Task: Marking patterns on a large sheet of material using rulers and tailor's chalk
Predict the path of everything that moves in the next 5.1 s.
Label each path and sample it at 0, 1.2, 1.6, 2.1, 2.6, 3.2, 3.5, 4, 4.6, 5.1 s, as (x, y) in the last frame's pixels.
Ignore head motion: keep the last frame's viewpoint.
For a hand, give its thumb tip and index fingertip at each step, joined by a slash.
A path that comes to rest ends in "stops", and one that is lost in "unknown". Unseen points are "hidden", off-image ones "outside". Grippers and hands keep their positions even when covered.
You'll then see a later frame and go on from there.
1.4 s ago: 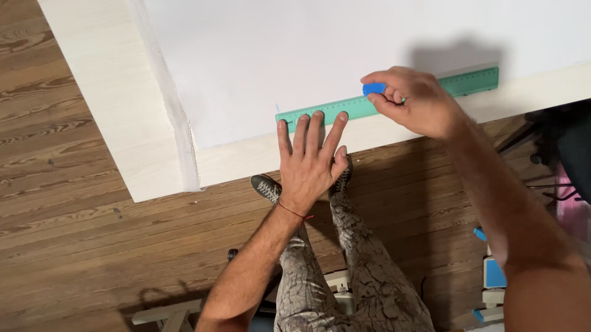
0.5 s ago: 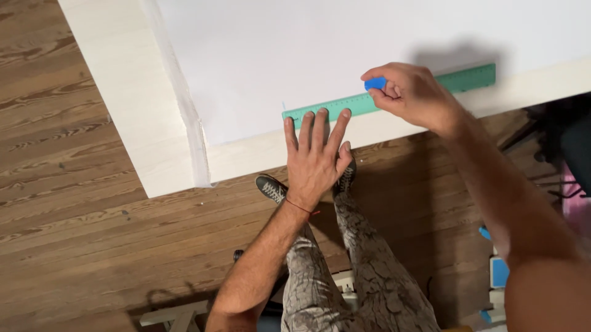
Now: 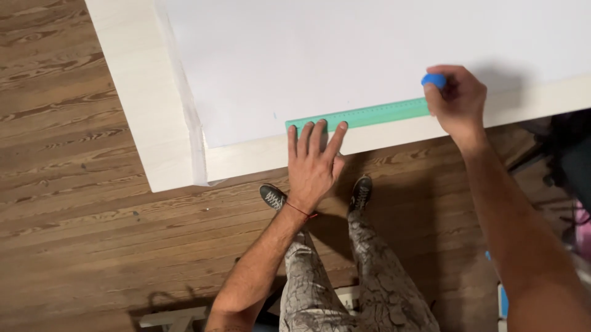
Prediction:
green plastic ruler: (384, 113) (457, 97) (452, 98) (452, 96) (452, 95) (452, 96) (454, 97) (499, 94) (550, 83) (557, 79)
blue tailor's chalk: (434, 81) (457, 71) (439, 80) (439, 83) (437, 83) (436, 82) (434, 84) (552, 95) outside outside
left hand: (337, 154)/(343, 124) (404, 148)/(418, 109) (403, 147)/(413, 109) (397, 146)/(414, 107) (398, 146)/(413, 106) (398, 146)/(416, 108) (396, 145)/(416, 108) (455, 150)/(451, 107) (480, 140)/(502, 97) (485, 137)/(506, 93)
right hand: (430, 83)/(430, 74) (451, 82)/(451, 59) (435, 90)/(430, 75) (439, 93)/(430, 79) (439, 92)/(429, 82) (434, 91)/(427, 76) (434, 93)/(426, 77) (547, 98)/(554, 87) outside outside

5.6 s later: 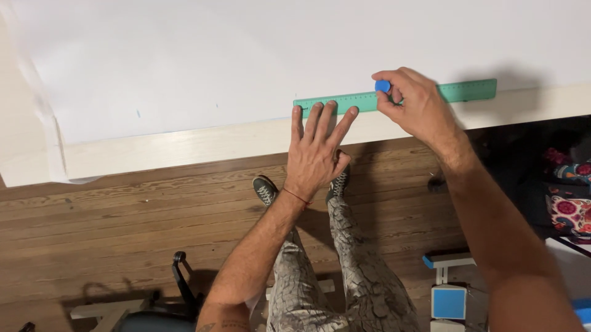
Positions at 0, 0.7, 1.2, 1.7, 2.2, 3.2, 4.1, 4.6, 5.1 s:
green plastic ruler: (395, 99) (392, 97) (394, 98) (393, 97) (462, 92) (488, 87) stops
blue tailor's chalk: (382, 86) (383, 88) (383, 83) (380, 84) (510, 88) (492, 70) (473, 70) (473, 70) (466, 69)
left hand: (340, 150)/(357, 110) (338, 144)/(356, 107) (345, 143)/(359, 107) (346, 141)/(357, 105) (413, 145)/(417, 101) (422, 144)/(444, 99) (418, 144)/(442, 99) (424, 141)/(444, 98) (419, 139)/(446, 98)
right hand: (380, 93)/(376, 81) (382, 93)/(375, 80) (380, 87)/(374, 75) (379, 88)/(373, 76) (506, 93)/(513, 79) (486, 77)/(496, 57) (470, 75)/(471, 61) (468, 73)/(468, 59) (463, 75)/(462, 60)

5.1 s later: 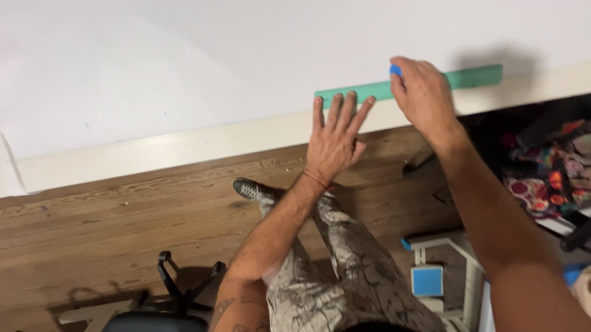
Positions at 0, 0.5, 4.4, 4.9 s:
blue tailor's chalk: (395, 70) (469, 117) hidden hidden
right hand: (394, 76)/(391, 62) (463, 121)/(467, 114) unknown

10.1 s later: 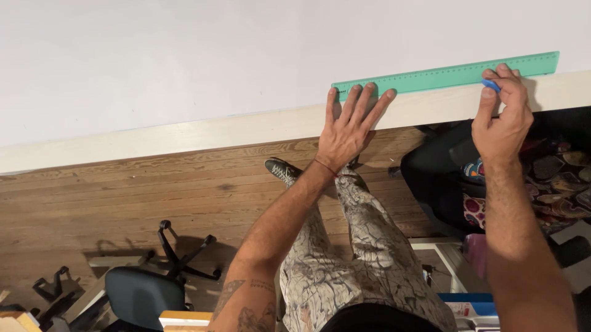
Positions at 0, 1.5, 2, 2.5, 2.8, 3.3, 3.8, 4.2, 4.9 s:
green plastic ruler: (445, 77) (431, 76) (434, 71) (466, 73) (534, 65) (548, 60) (547, 60) (542, 58) (538, 52)
blue tailor's chalk: (491, 85) (419, 64) (423, 59) (503, 69) (577, 63) (586, 63) outside (537, 47) (524, 44)
left hand: (368, 116)/(388, 95) (368, 110)/(385, 89) (371, 110)/(389, 88) (403, 132)/(413, 90) (451, 127)/(475, 82) (469, 110)/(487, 77) (449, 114)/(487, 75) (449, 108)/(487, 73) (458, 97)/(483, 71)
right hand: (489, 88)/(492, 80) (417, 65)/(418, 51) (420, 63)/(421, 49) (506, 71)/(505, 64) (583, 62)/(577, 57) (590, 63)/(587, 56) (585, 50)/outside (534, 46)/(536, 37) (520, 41)/(519, 35)

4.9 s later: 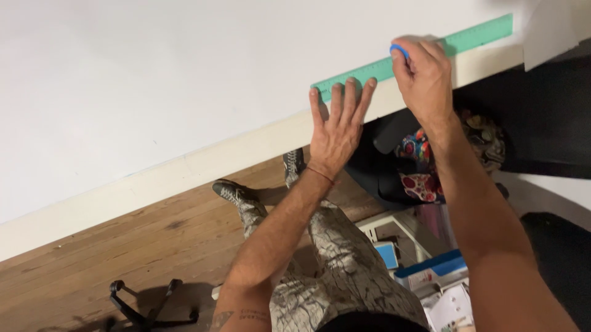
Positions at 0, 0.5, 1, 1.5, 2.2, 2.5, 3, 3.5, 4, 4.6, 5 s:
green plastic ruler: (412, 59) (415, 57) (423, 55) (499, 31) (505, 25) (507, 25) (498, 27) (498, 26) (498, 24) stops
blue tailor's chalk: (400, 51) (401, 47) (415, 45) (510, 29) (523, 21) (536, 13) (512, 9) (496, 17) (483, 17) (482, 17) (483, 10)
left hand: (358, 110)/(371, 84) (357, 109)/(371, 81) (359, 116)/(376, 84) (427, 106)/(447, 58) (428, 106)/(452, 55) (426, 107)/(452, 56) (430, 88)/(450, 55) (429, 85)/(450, 53) (427, 80)/(450, 51) stops
right hand: (396, 49)/(394, 43) (396, 44)/(394, 38) (413, 47)/(413, 39) (511, 28)/(506, 23) (524, 21)/(522, 16) (535, 13)/(535, 6) (515, 9)/outside (490, 18)/(498, 7) (481, 16)/(484, 9) (482, 10)/(482, 6) (483, 5)/(481, 3)

